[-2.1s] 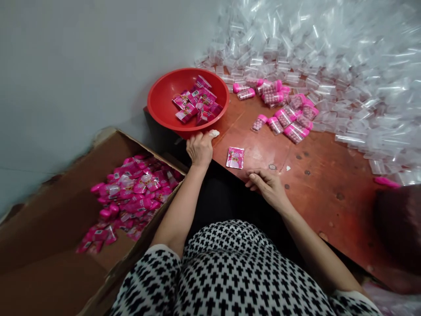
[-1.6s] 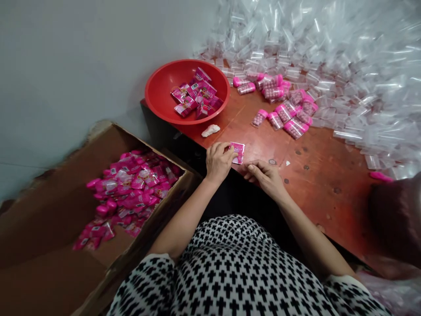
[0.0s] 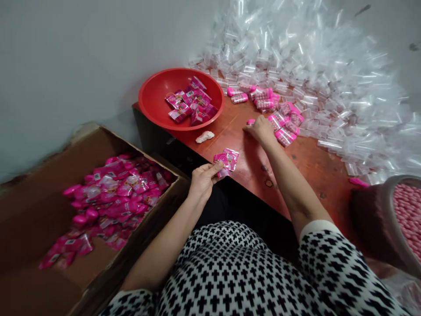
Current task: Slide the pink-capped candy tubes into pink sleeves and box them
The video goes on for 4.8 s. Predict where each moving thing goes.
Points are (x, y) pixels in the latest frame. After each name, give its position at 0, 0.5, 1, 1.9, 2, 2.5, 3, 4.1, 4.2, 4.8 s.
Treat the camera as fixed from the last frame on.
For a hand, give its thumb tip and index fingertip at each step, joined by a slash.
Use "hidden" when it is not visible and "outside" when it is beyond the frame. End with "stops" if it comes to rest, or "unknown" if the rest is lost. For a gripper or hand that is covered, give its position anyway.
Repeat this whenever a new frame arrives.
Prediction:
pink-capped candy tube: (252, 125) (242, 176) (239, 178) (242, 177) (241, 177) (239, 182) (244, 186) (241, 175) (242, 176) (239, 177)
pink printed sleeve: (222, 164) (223, 159) (229, 160) (237, 161) (235, 161) (238, 167) (247, 175) (237, 160) (239, 161) (235, 163)
left hand: (223, 162)/(220, 168) (220, 156)/(220, 160) (230, 159)/(230, 165) (243, 167)/(239, 175) (242, 167)/(239, 175) (245, 175)/(242, 183) (250, 181)/(249, 190) (239, 170)/(239, 175) (242, 174)/(243, 178) (238, 173)/(242, 178)
right hand: (246, 128)/(257, 123) (241, 180)/(240, 177) (239, 182)/(238, 178) (242, 180)/(241, 179) (242, 180)/(240, 180) (241, 182)/(240, 185) (254, 166)/(253, 165) (242, 185)/(246, 183) (244, 184)/(247, 184) (240, 188)/(244, 188)

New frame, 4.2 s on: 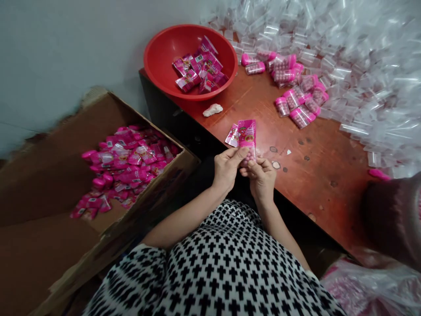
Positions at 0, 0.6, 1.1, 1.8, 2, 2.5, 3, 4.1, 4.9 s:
pink-capped candy tube: (248, 152) (244, 152) (241, 155) (242, 154) (243, 154) (245, 154) (245, 156) (241, 158) (239, 159)
pink printed sleeve: (247, 135) (242, 137) (238, 141) (239, 141) (242, 141) (243, 142) (243, 144) (238, 147) (238, 155)
left hand: (249, 148)/(249, 154) (245, 146)/(247, 154) (237, 147)/(243, 155) (235, 150)/(240, 156) (240, 153)/(241, 160) (238, 158)/(240, 152) (236, 157)/(241, 158) (241, 152)/(240, 160) (244, 163)/(245, 173)
right hand: (250, 160)/(253, 161) (245, 164)/(249, 165) (245, 166)/(248, 168) (247, 165)/(248, 168) (247, 166)/(249, 169) (250, 165)/(250, 167) (248, 166)/(248, 169) (243, 168)/(245, 169) (245, 168)/(249, 167)

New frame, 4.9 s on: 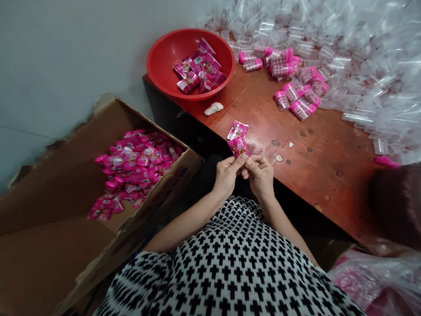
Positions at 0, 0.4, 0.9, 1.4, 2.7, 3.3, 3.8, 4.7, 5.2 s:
pink-capped candy tube: (241, 153) (192, 135) hidden hidden hidden hidden hidden hidden hidden
pink printed sleeve: (240, 148) (189, 133) hidden hidden hidden hidden hidden hidden hidden
pink-capped candy tube: (299, 111) (299, 111) (299, 111) (299, 111) (263, 149) (260, 147) (259, 146) (247, 146) hidden
pink printed sleeve: hidden (239, 132) (239, 132) (247, 129) (241, 133) (248, 127) (253, 128) (244, 138) hidden
left hand: (247, 155)/(248, 166) (191, 143)/(208, 144) (241, 137)/(241, 129) (244, 134)/(242, 125) (239, 124)/(240, 129) (256, 130)/(252, 134) (262, 137)/(255, 144) (254, 146)/(246, 155) (200, 132)/(203, 123)
right hand: (247, 160)/(252, 160) (242, 160)/(249, 158) (249, 150)/(252, 155) (249, 129)/(255, 124) (262, 153)/(265, 153) (257, 151)/(262, 151) (257, 150)/(261, 152) (251, 152)/(252, 152) (252, 147)/(253, 153)

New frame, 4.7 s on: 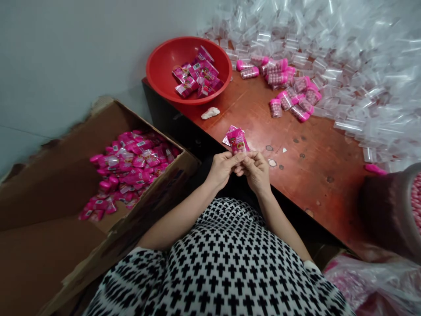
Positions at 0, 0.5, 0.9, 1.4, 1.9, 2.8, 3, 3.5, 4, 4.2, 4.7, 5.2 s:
pink-capped candy tube: (276, 108) (276, 108) (276, 108) (276, 108) (275, 105) (241, 152) (243, 150) (242, 150) (244, 150) (244, 150) (236, 150) hidden
left hand: (247, 152)/(239, 160) (195, 136)/(199, 127) (234, 137)/(235, 134) (237, 138)/(235, 134) (237, 140)/(234, 145) (225, 132)/(227, 135) (228, 132)/(229, 135) (240, 137)/(238, 142) (246, 143)/(243, 149) (249, 145)/(246, 153) (241, 150)/(236, 159) (194, 138)/(198, 132)
right hand: (244, 157)/(246, 157) (245, 153)/(246, 158) (249, 149)/(250, 155) (241, 137)/(247, 130) (268, 110)/(279, 105) (241, 156)/(240, 157) (243, 154)/(241, 156) (239, 155)/(241, 158) (241, 155)/(242, 161) (242, 153)/(242, 160) (239, 155)/(242, 155) (238, 152)/(239, 157)

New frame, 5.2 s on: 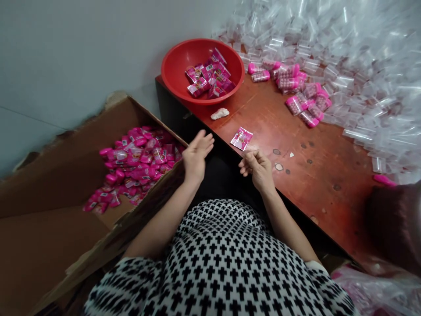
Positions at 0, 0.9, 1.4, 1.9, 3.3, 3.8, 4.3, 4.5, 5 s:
pink-capped candy tube: (309, 118) (309, 118) (311, 116) (299, 138) (254, 156) (255, 155) (252, 156) (253, 155) (248, 158)
pink printed sleeve: (241, 139) (249, 139) (252, 145) (245, 144) (250, 136) (253, 137) (250, 143) (251, 143) (245, 151)
left hand: (204, 137)/(208, 131) (248, 142)/(246, 135) (255, 145)/(249, 148) (245, 140)/(242, 143) (256, 144)/(253, 146) (259, 145)/(253, 153) (257, 151)/(253, 158) (259, 153)/(255, 160) (254, 159)/(252, 166)
right hand: (247, 153)/(247, 159) (254, 137)/(259, 131) (298, 119)/(298, 118) (307, 138)/(305, 135) (252, 163)/(257, 163) stops

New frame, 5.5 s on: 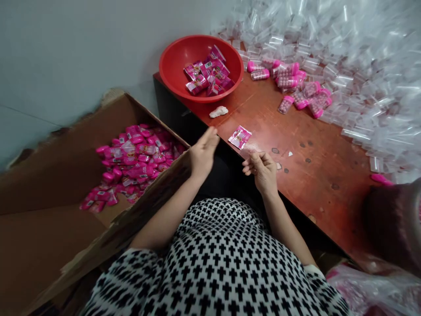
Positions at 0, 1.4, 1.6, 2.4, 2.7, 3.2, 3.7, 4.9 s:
pink-capped candy tube: (285, 104) (288, 102) (278, 109) (254, 152) (254, 151) (253, 151) (253, 152) (244, 154)
pink printed sleeve: (240, 137) (241, 140) (235, 139) (245, 134) (250, 132) (251, 136) (248, 139) (241, 145)
left hand: (215, 136)/(213, 127) (243, 140)/(239, 145) (236, 134)/(232, 140) (253, 136)/(248, 141) (256, 140)/(250, 148) (261, 145)/(254, 154) (256, 149)/(253, 156) (252, 155)/(247, 165)
right hand: (253, 154)/(252, 160) (282, 103)/(287, 106) (275, 108)/(278, 114) (254, 155)/(256, 157) (252, 155)/(256, 156) (255, 152)/(256, 157) (255, 156)/(256, 158) (246, 159)/(252, 160)

